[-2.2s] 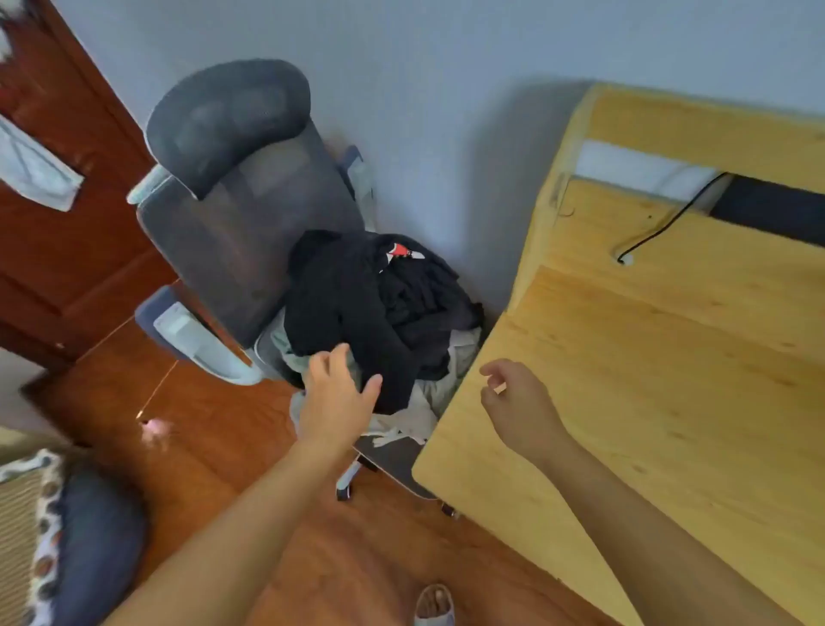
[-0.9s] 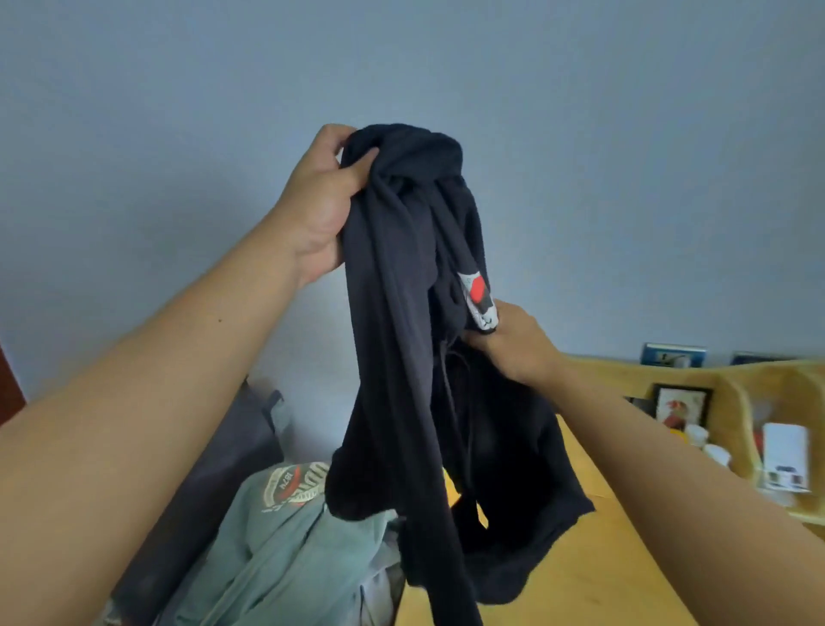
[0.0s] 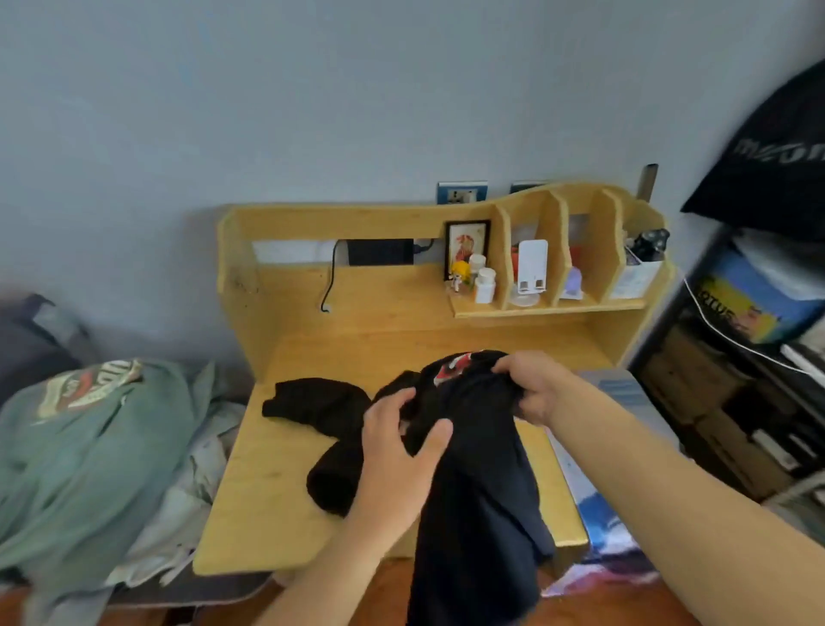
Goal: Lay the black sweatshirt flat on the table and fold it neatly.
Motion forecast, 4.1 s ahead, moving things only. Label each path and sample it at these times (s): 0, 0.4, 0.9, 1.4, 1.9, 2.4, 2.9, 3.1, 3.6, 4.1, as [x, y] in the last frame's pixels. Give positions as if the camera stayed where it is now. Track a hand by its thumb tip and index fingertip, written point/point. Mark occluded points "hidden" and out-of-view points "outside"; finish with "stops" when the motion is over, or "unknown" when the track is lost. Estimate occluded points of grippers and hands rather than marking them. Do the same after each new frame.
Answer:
black hooded sweatshirt: [458, 445] [444, 431] [429, 441] [412, 460] [412, 455] [404, 467] [440, 484] [438, 483] [433, 472] [431, 495]
left hand: [446, 420]/[418, 386] [404, 428]/[411, 431] [367, 423]/[358, 400] [392, 533]/[384, 500] [390, 442]/[391, 417] [319, 489]/[357, 470] [305, 533]/[305, 509] [272, 564]/[296, 519] [266, 575]/[279, 521] [244, 601]/[259, 543]
right hand: [497, 382]/[480, 375] [508, 344]/[501, 335] [511, 435]/[508, 398] [483, 519]/[483, 486] [391, 421]/[400, 387] [450, 427]/[436, 420] [606, 590]/[587, 551] [613, 606]/[578, 567] [569, 543]/[575, 542] outside/[583, 561]

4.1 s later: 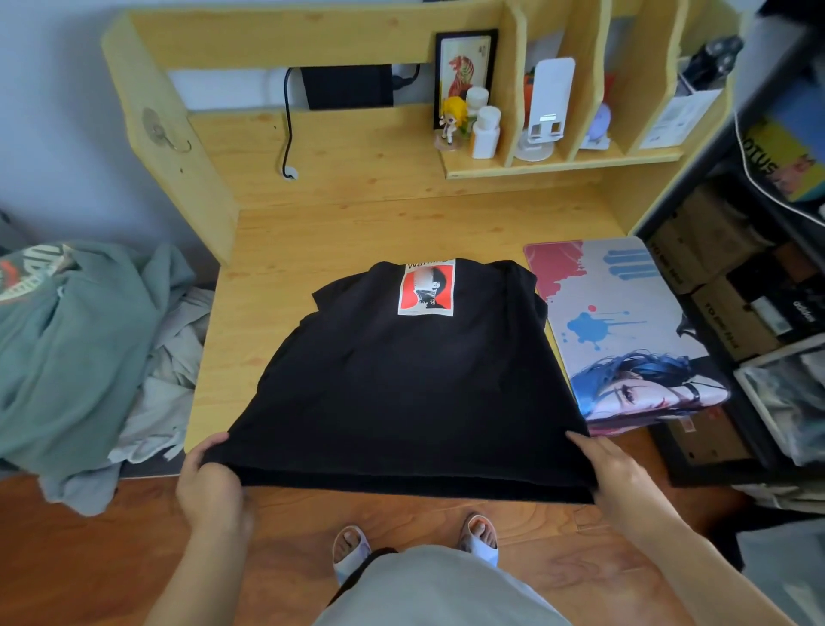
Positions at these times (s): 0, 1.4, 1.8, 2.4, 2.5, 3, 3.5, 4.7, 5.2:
black hooded sweatshirt: [419, 381] [378, 83] [375, 52] [370, 7] [365, 66] [395, 326] [395, 322] [431, 303] [449, 282]
right hand: [591, 488]/[573, 433] outside unknown

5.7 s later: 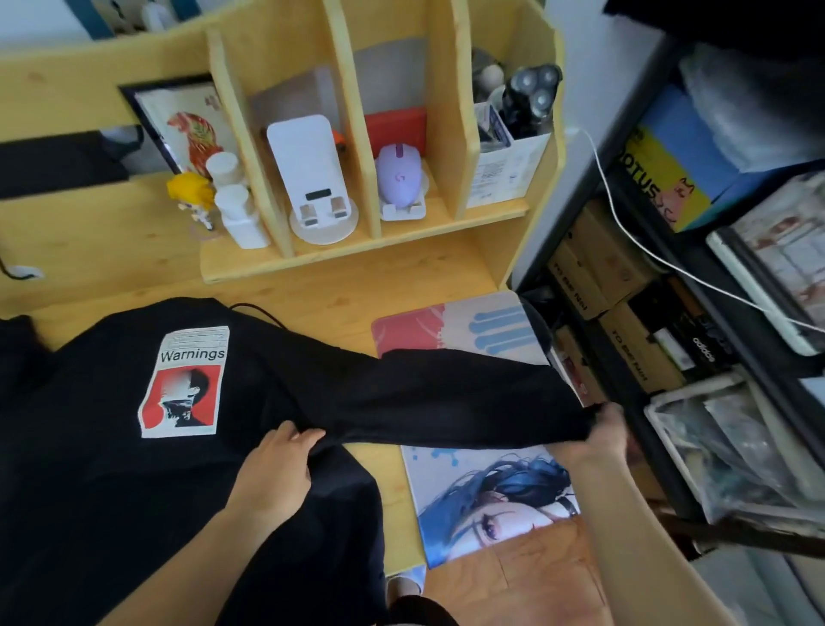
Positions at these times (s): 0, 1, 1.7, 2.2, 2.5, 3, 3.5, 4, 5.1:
black hooded sweatshirt: [193, 471] [200, 475] [175, 528] [184, 533] [64, 495] [203, 469] [245, 468] [254, 462] [215, 478]
left hand: [303, 455]/[322, 419] [105, 437]/[113, 419] [30, 549]/[56, 526] [127, 439]/[134, 427] outside [65, 442]/[37, 397] outside/[29, 430] outside outside
right hand: [574, 386]/[579, 387] [287, 336]/[293, 309] [304, 463]/[289, 466] [185, 405]/[215, 394] [93, 284]/[105, 272] [274, 437]/[285, 389] [314, 408]/[323, 370] [139, 487]/[138, 438] [122, 405]/[125, 395]

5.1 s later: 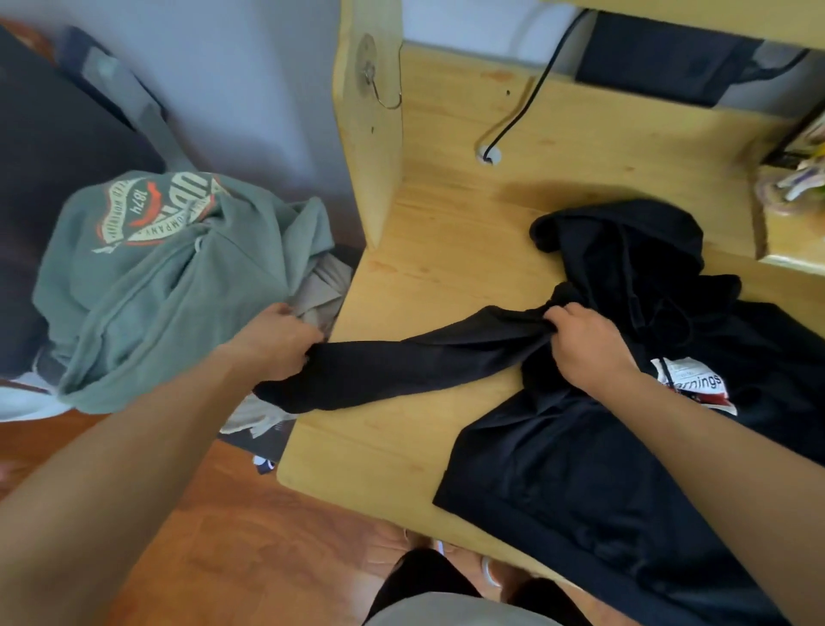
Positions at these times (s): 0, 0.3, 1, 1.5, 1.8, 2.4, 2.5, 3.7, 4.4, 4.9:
black hooded sweatshirt: [644, 452] [648, 441] [681, 472] [651, 455] [654, 434] [616, 453] [587, 455] [585, 430] [591, 447] [637, 460]
left hand: [301, 349]/[317, 336] [225, 403]/[246, 360] [342, 387]/[325, 348] [371, 394]/[362, 346] [356, 360]/[343, 313] [429, 468]/[429, 472] [401, 505]/[396, 502] [479, 365]/[477, 319] [562, 356]/[535, 362] [572, 343]/[571, 347]
right hand: [559, 328]/[549, 317] [560, 293]/[571, 247] [562, 421]/[570, 448] [548, 322]/[541, 311] [538, 279]/[554, 221] [789, 588]/outside [780, 615]/[815, 567] [668, 214]/[681, 188] [683, 382]/[690, 401] [776, 384]/[739, 370]

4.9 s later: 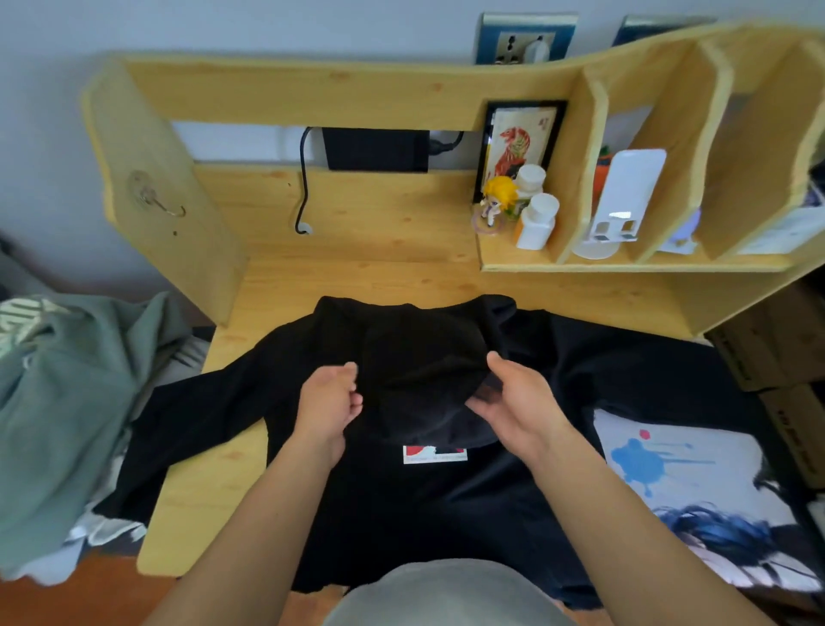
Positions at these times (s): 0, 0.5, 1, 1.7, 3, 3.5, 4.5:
left hand: [355, 365]/[358, 369] [403, 280]/[409, 302] [389, 243]/[395, 269] [395, 242]/[416, 272] [349, 365]/[364, 354] [358, 433]/[375, 407] [322, 400]/[318, 400]
right hand: [490, 358]/[469, 354] [513, 286]/[505, 287] [529, 241]/[502, 237] [454, 305]/[454, 299] [501, 407]/[489, 385] [511, 428]/[486, 384] [529, 389]/[534, 375]

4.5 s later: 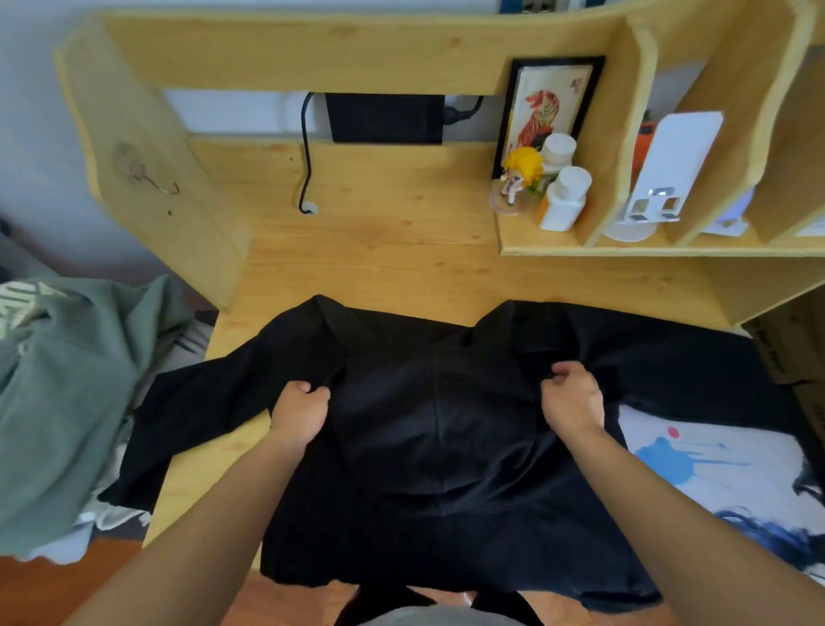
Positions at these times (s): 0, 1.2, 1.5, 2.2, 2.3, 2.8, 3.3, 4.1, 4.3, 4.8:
black hooded sweatshirt: [438, 452] [424, 453] [425, 449] [414, 442] [414, 437] [431, 439] [430, 438] [424, 441] stops
left hand: [328, 391]/[324, 390] [338, 311]/[330, 303] [360, 328]/[354, 303] [325, 338]/[321, 318] [357, 337]/[356, 307] [463, 376]/[450, 340] [365, 457]/[360, 474] [365, 443]/[368, 455] [380, 422]/[356, 416] [323, 412]/[328, 403]
right hand: [549, 382]/[554, 367] [531, 326]/[552, 318] [504, 332]/[528, 316] [459, 331]/[462, 307] [531, 329]/[535, 314] [658, 372]/[692, 366] [496, 410]/[508, 424] [470, 429]/[483, 445] [475, 430]/[494, 440] [531, 410]/[527, 403]

